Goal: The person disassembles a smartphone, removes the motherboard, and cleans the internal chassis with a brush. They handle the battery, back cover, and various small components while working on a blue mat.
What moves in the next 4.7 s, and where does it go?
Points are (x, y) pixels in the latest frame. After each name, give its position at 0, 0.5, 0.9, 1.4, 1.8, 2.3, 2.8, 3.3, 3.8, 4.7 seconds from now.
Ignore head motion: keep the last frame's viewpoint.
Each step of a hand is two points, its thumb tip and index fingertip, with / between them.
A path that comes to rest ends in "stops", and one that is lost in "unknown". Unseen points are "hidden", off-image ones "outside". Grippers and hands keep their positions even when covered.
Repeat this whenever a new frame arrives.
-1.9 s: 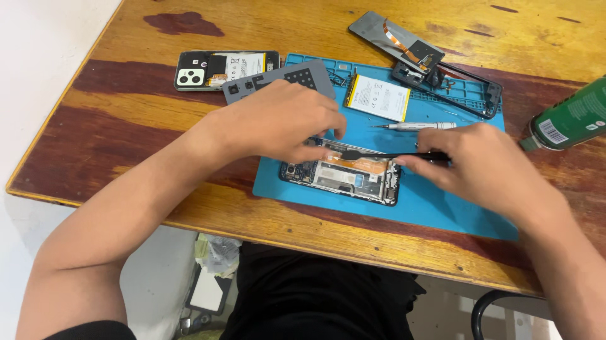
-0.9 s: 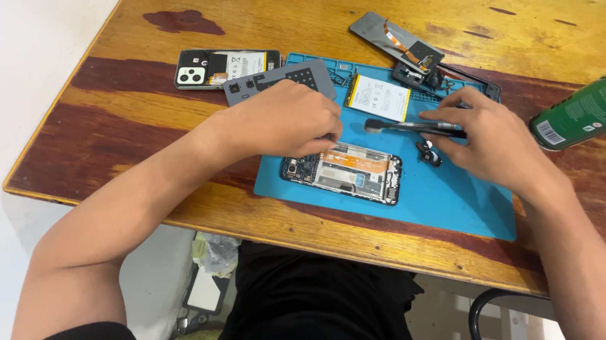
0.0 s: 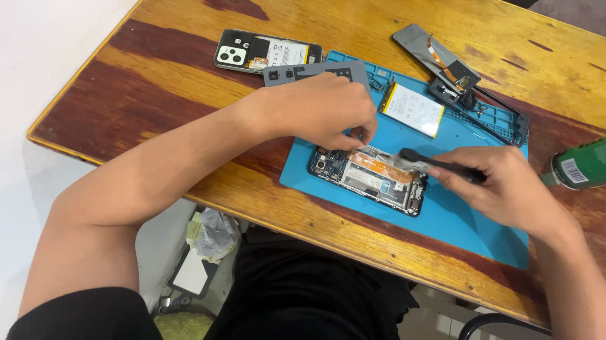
black cleaning brush: (449, 167) (423, 156) (424, 155) (452, 136) (447, 146) (446, 141) (432, 146) (415, 146) (406, 146) (407, 144)
silver precision screwdriver: (409, 163) (401, 161) (407, 154) (429, 134) (434, 142) (435, 150) (427, 141) (420, 132) (443, 138) (443, 138)
left hand: (355, 145)/(359, 140) (356, 147)/(362, 142) (354, 155)/(362, 142) (361, 135)/(361, 131) (365, 139)/(375, 131) (366, 146)/(372, 144) (361, 155)/(357, 157) (355, 160)/(353, 164) (354, 156)/(351, 160) (356, 153)/(358, 153)
right hand: (437, 178)/(433, 161) (418, 171)/(420, 159) (421, 166)/(423, 154) (452, 149)/(455, 139) (450, 158)/(460, 145) (456, 154)/(460, 141) (435, 160)/(439, 149) (412, 234)/(415, 153) (402, 227)/(413, 155) (398, 228)/(417, 139)

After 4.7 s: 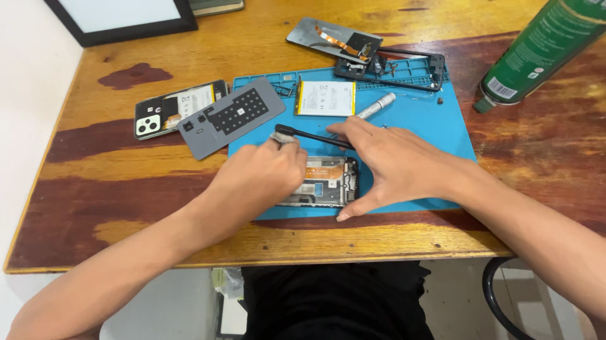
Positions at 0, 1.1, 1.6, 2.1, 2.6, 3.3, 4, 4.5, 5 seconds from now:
black cleaning brush: (322, 138) (322, 141) (320, 142) (316, 137) (313, 139) (323, 143) (326, 140) (341, 161) (337, 194)
open phone chassis with orange flex cable: (312, 180) (310, 179) (308, 176) (309, 173) (305, 173) (310, 165) (311, 170) (301, 173) (303, 168)
left hand: (281, 165)/(282, 164) (285, 161)/(289, 145) (296, 167)/(290, 152) (290, 148)/(284, 140) (280, 158)/(288, 142) (290, 170)/(287, 163) (285, 167)/(291, 154) (279, 167)/(286, 143) (277, 170)/(288, 159)
right hand: (342, 222)/(334, 128) (331, 208)/(352, 156) (333, 207)/(349, 150) (329, 200)/(349, 147) (328, 203)/(352, 152) (328, 200)/(355, 145) (332, 208)/(354, 142) (340, 176)/(332, 158) (348, 189)/(331, 165)

